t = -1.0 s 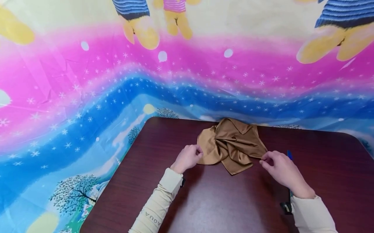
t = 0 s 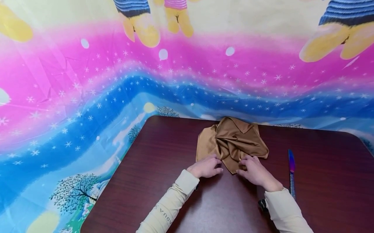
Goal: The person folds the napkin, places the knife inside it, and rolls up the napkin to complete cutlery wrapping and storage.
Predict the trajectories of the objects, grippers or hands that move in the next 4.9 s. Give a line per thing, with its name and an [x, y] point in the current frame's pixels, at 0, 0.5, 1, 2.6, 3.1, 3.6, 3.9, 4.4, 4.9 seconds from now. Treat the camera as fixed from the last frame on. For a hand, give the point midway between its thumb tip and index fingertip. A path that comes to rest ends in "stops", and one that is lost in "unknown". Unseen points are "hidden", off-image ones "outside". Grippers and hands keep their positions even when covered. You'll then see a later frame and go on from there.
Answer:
brown satin napkin: [232, 143] [233, 146] [240, 153] [233, 152] [226, 154] [226, 170] [227, 176] [224, 182] [221, 184]
left hand: [224, 169] [207, 149] [195, 144] [181, 138] [184, 158] [179, 169] [197, 159] [203, 163] [211, 155]
right hand: [240, 169] [254, 157] [268, 161] [262, 175] [253, 180] [261, 194] [259, 180] [247, 174] [249, 173]

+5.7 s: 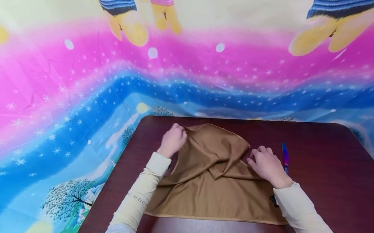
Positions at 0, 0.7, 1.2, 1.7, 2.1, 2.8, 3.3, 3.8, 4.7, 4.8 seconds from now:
brown satin napkin: [210, 177] [207, 180] [206, 180] [211, 177] [211, 173] [214, 171] [216, 170] stops
left hand: [185, 133] [182, 154] [184, 157] [183, 156] [178, 156] [179, 153] [182, 152] [183, 155] unknown
right hand: [251, 161] [239, 174] [229, 160] [240, 143] [241, 160] [251, 165] stops

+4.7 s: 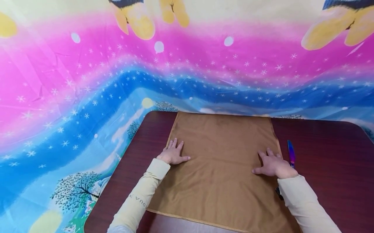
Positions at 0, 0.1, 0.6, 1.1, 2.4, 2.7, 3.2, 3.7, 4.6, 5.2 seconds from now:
right hand: [259, 162] [259, 162] [259, 162] [259, 162] [244, 149] [244, 151] unknown

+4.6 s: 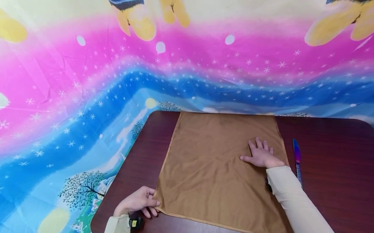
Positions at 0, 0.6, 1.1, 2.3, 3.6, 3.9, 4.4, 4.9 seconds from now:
brown satin napkin: [223, 167] [223, 167] [224, 167] [225, 167] [229, 167] [230, 167] [232, 166] [233, 166]
left hand: [161, 206] [164, 203] [166, 197] [172, 185] [183, 170] [184, 168] [189, 162] [195, 156]

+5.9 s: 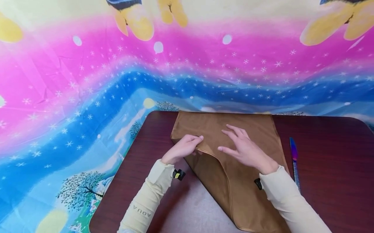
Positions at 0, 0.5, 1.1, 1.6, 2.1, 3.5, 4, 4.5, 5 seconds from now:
brown satin napkin: [235, 166] [235, 166] [236, 163] [237, 163] [237, 161] [241, 156] [244, 153] [246, 149] [248, 148]
left hand: [205, 145] [205, 143] [204, 142] [205, 153] [204, 164] [211, 167] [215, 162] [221, 157] unknown
right hand: [223, 140] [213, 147] [212, 144] [215, 140] [223, 132] [244, 127] [252, 121] [256, 116] [263, 114]

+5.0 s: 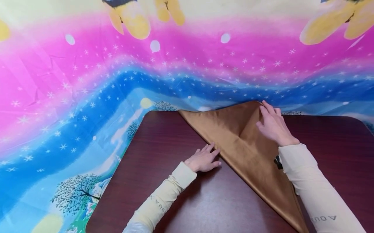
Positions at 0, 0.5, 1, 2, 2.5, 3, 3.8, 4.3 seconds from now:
right hand: [262, 114] [263, 113] [260, 124] [261, 131] [259, 139] [258, 140] [247, 166] [249, 185]

